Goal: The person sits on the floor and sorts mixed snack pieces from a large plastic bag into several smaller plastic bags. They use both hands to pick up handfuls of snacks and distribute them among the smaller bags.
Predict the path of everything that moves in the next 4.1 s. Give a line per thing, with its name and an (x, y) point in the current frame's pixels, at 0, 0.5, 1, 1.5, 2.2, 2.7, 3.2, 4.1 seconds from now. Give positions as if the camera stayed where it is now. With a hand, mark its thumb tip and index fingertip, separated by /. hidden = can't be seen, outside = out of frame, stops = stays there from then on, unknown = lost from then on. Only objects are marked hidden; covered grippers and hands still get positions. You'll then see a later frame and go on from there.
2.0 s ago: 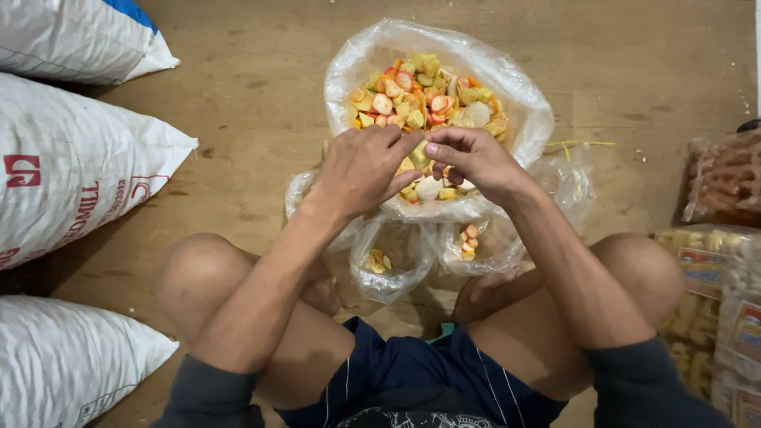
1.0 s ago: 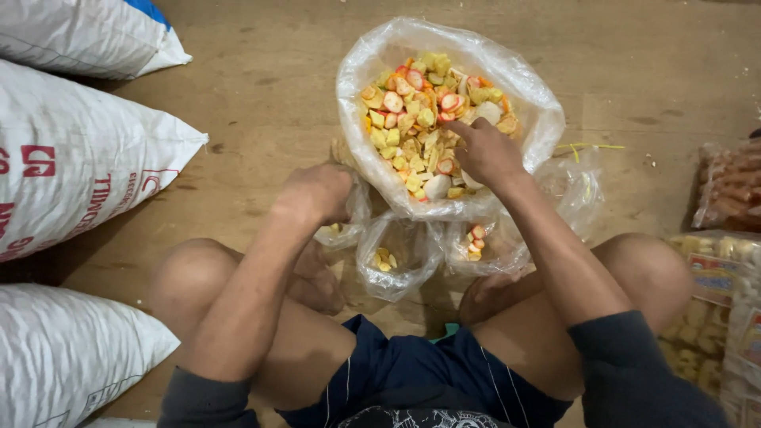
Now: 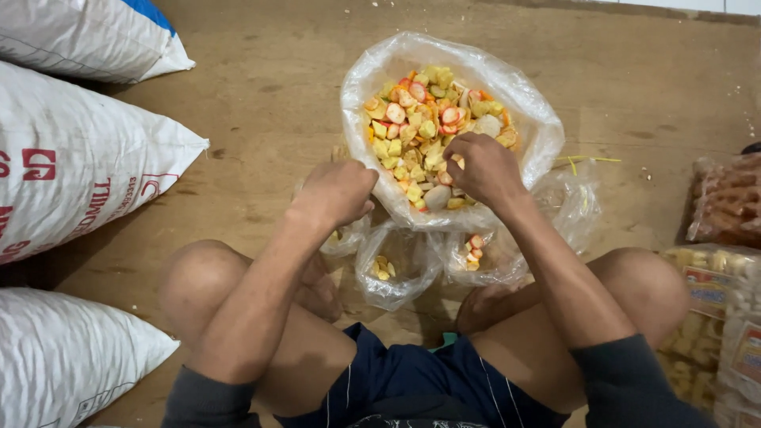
pale yellow chip: (458, 162) (434, 159) (426, 174) (417, 190) hidden hidden hidden hidden
left hand: (368, 211)/(362, 195) (429, 193)/(437, 128) (408, 175)/(395, 173) (414, 195)/(404, 195) (405, 190)/(396, 193) (402, 177)/(392, 181) (407, 184)/(399, 187) (410, 254)/(404, 241)
right hand: (447, 163)/(447, 161) (445, 166)/(439, 155) (443, 159)/(436, 149) (425, 191)/(420, 183) (442, 213)/(429, 200) (436, 169)/(434, 152) (441, 174)/(443, 171) (451, 176)/(446, 162)

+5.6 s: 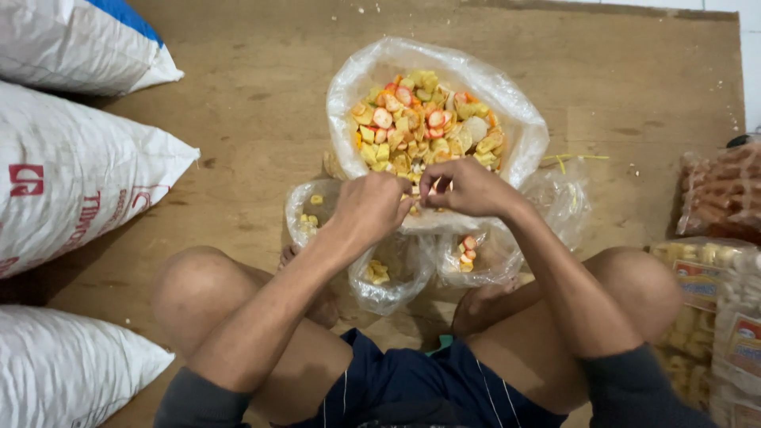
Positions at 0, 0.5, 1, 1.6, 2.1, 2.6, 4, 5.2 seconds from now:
pale yellow chip: (416, 190) (406, 255) hidden hidden hidden hidden hidden hidden
round yellow chip: hidden hidden hidden hidden (430, 159) (411, 209) hidden hidden
left hand: (408, 206)/(407, 204) (400, 251)/(396, 243) (398, 239)/(392, 234) (396, 234)/(391, 230) (400, 202)/(395, 202) (413, 225)/(396, 216) (394, 230)/(388, 214) (413, 206)/(404, 203)
right hand: (426, 204)/(423, 199) (455, 178)/(449, 163) (441, 169)/(421, 155) (439, 168)/(437, 166) (434, 159)/(435, 148) (421, 217)/(416, 202) (442, 185)/(450, 174) (419, 208)/(415, 198)

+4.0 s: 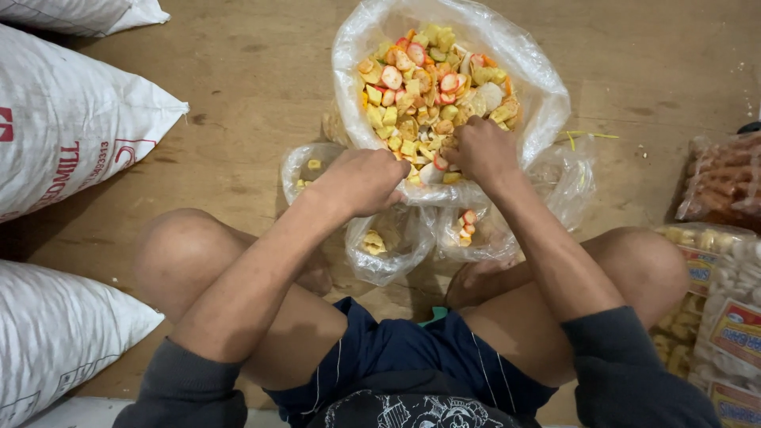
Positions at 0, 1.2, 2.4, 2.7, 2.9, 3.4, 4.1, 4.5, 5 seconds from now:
curled yellow chip: hidden hidden hidden hidden hidden (445, 135) (429, 177) (405, 229) hidden
left hand: (400, 199)/(394, 182) (424, 174)/(413, 171) (397, 226)/(389, 214) (398, 224)/(388, 211) (396, 225)/(387, 211) (407, 197)/(402, 187) (441, 201)/(413, 194) (400, 252)/(392, 233) (408, 241)/(392, 222)
right hand: (450, 155)/(459, 144) (431, 177)/(426, 166) (427, 160)/(425, 144) (434, 157)/(431, 147) (436, 154)/(433, 146) (450, 140)/(447, 131) (436, 184)/(432, 171) (451, 193)/(438, 180) (470, 154)/(466, 140)

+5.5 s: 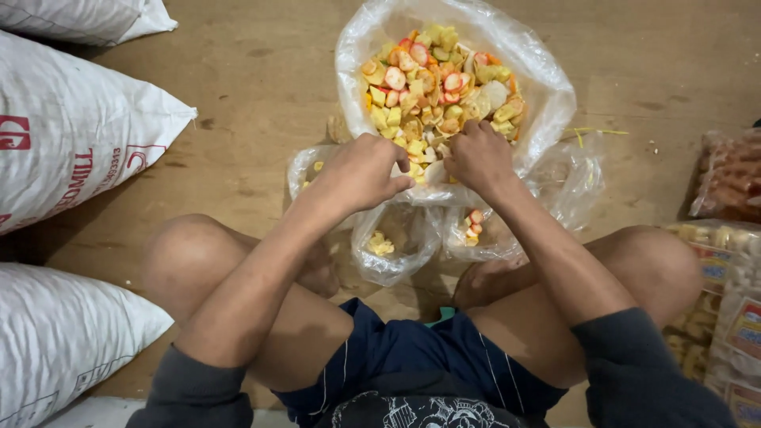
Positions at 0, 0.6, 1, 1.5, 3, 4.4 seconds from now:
small white snack piece: hidden (458, 166) (435, 261) hidden hidden hidden
empty clear plastic bag: (573, 181) (573, 181) (573, 181) (573, 181) (560, 170) (566, 173)
left hand: (407, 181)/(404, 175) (443, 181)/(448, 151) (474, 186)/(464, 186) (460, 177)/(451, 178) (436, 176)/(425, 173) (435, 171)/(427, 168)
right hand: (446, 163)/(460, 153) (463, 175)/(469, 171) (520, 175)/(517, 167) (500, 263)/(495, 255) (584, 203)/(579, 182) (569, 197)/(587, 160)

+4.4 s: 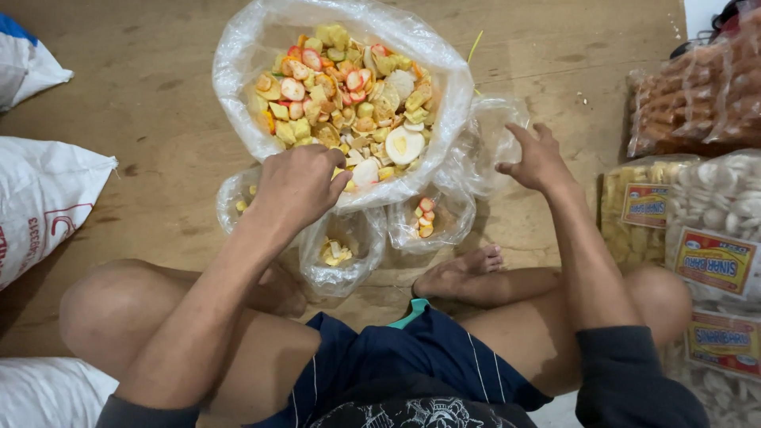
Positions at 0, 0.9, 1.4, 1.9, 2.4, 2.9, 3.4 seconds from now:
left hand: (344, 175)/(339, 172) (317, 150)/(312, 150) (308, 151)/(307, 148) (307, 147)/(306, 143) (301, 155)/(297, 153) (302, 152)/(299, 149) (349, 168)/(338, 135)
right hand: (499, 166)/(509, 127) (413, 129)/(399, 112) (401, 141)/(402, 136) (402, 139)/(399, 131) (405, 136)/(403, 138) (365, 153)/(367, 149) (352, 152)/(355, 141)

